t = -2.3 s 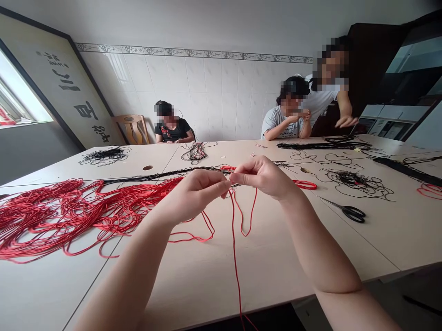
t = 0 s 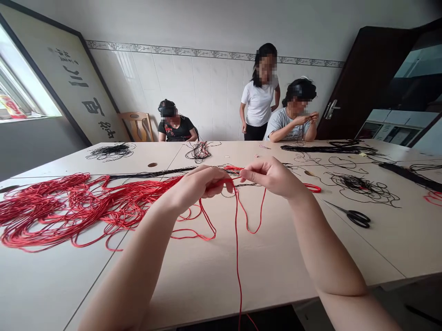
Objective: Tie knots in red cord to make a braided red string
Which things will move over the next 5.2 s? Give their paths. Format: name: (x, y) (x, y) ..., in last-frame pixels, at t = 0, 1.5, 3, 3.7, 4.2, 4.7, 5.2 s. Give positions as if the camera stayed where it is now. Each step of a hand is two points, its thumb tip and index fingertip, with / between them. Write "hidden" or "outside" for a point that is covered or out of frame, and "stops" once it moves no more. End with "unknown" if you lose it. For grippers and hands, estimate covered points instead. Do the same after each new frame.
red cord with knot: (235, 188) (225, 176) (230, 174) (221, 171) (236, 185) (236, 186) (232, 182)
left hand: (223, 173)/(231, 194) (227, 168)/(213, 182) (224, 176)/(209, 187) (209, 162)/(207, 175) (228, 186)/(231, 198) (232, 185)/(226, 196) (228, 178)/(220, 189)
right hand: (240, 175)/(243, 184) (220, 180)/(222, 195) (238, 180)/(234, 167) (241, 183)/(244, 193) (236, 180)/(240, 193) (237, 183)/(244, 195) (239, 198)/(243, 197)

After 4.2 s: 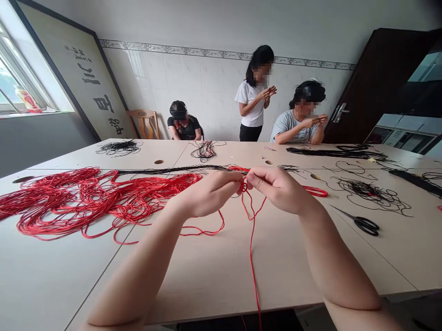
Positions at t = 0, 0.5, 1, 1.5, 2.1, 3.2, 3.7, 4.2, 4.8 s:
red cord with knot: (244, 184) (245, 185) (241, 181) (235, 177) (219, 167) (227, 176) (228, 174) (230, 173) (234, 173)
left hand: (237, 184)/(239, 197) (241, 184)/(234, 195) (237, 177)/(230, 187) (229, 176)/(215, 182) (216, 164)/(198, 169) (224, 172)/(209, 175) (225, 173)/(211, 177) (225, 172)/(213, 175) (227, 171)/(217, 174)
right hand: (246, 179)/(249, 192) (246, 182)/(252, 194) (247, 197)/(250, 196) (273, 152)/(276, 155) (290, 187)/(290, 180) (302, 223)/(279, 222) (281, 236)/(281, 238) (248, 218)/(246, 221) (241, 189)/(238, 190)

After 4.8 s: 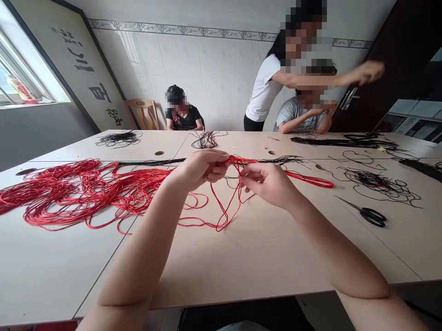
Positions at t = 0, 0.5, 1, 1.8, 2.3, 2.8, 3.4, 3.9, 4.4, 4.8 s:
red cord with knot: (235, 163) (240, 164) (240, 171) (234, 165) (246, 175) (253, 182) (243, 183) (228, 165) (229, 160) (235, 167)
left hand: (228, 161)/(217, 165) (236, 165)/(223, 169) (239, 168)/(229, 174) (233, 164)/(222, 171) (245, 172)/(233, 178) (252, 180)/(238, 184) (244, 179)/(234, 182) (228, 163)/(217, 167) (227, 160)/(219, 166) (234, 163)/(230, 169)

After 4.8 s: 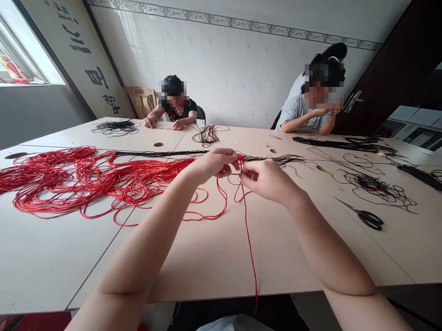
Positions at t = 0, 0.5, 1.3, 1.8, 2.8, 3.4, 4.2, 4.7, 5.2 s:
red cord with knot: (240, 162) (242, 160) (252, 172) (253, 176) (241, 167) (243, 165) (245, 164) (250, 168) (248, 168)
left hand: (239, 158)/(235, 164) (238, 156)/(243, 160) (256, 168)/(251, 178) (258, 180)/(252, 191) (244, 158)/(237, 164) (250, 153)/(244, 165) (249, 151)/(241, 167) (261, 156)/(243, 172) (244, 165)/(239, 177)
right hand: (243, 177)/(249, 184) (247, 168)/(246, 159) (255, 156)/(254, 160) (258, 153)/(257, 158) (242, 170)/(248, 175) (246, 165)/(247, 169) (249, 168)/(253, 172) (255, 166)/(252, 159) (253, 166)/(253, 168)

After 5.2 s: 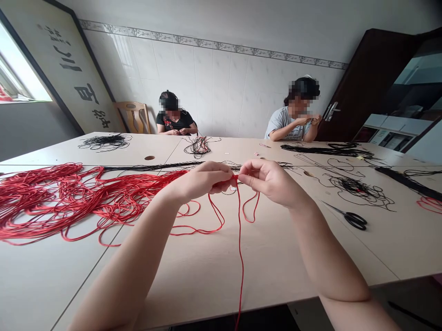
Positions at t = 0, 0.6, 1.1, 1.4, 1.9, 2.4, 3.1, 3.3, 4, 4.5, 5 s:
red cord with knot: (235, 180) (238, 177) (239, 177) (240, 181) (236, 176) (239, 176) (235, 170) (237, 172) (240, 171) (242, 173) (237, 172)
left hand: (232, 177)/(227, 190) (240, 174)/(226, 188) (242, 173)/(225, 187) (247, 176)/(230, 188) (243, 175)/(235, 181) (240, 174)/(234, 184) (238, 165)/(231, 176) (236, 165)/(229, 179) (240, 167)/(234, 180) (242, 170)/(235, 182) (244, 167)/(231, 179)
right hand: (240, 178)/(241, 180) (245, 178)/(238, 176) (246, 180)/(244, 178) (244, 179)/(240, 178) (243, 177)/(240, 177) (245, 178)/(239, 177) (236, 180)/(239, 184) (237, 179)/(236, 187) (251, 172)/(249, 171) (248, 178)/(244, 178) (242, 177)/(248, 178)

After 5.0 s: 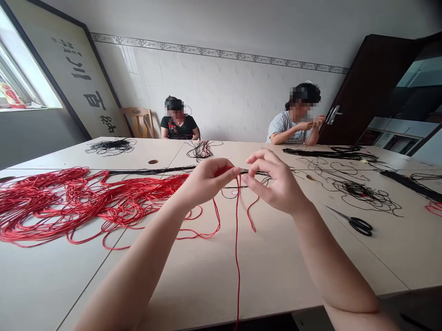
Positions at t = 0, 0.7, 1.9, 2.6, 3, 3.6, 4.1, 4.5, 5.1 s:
red cord with knot: (239, 176) (236, 175) (240, 173) (246, 188) (240, 174) (234, 171) (242, 177) (243, 180) (245, 185)
left hand: (246, 171)/(233, 183) (238, 165)/(229, 178) (241, 167)/(232, 185) (247, 186)/(237, 203) (242, 172)/(233, 189) (240, 165)/(235, 177) (244, 178)/(238, 193) (240, 179)/(235, 193) (246, 174)/(239, 197)
right hand: (244, 181)/(250, 181) (235, 186)/(238, 196) (246, 168)/(268, 183) (245, 175)/(269, 184) (247, 162)/(256, 171) (233, 177)/(230, 191) (241, 168)/(264, 179) (244, 176)/(264, 185) (248, 171)/(236, 181)

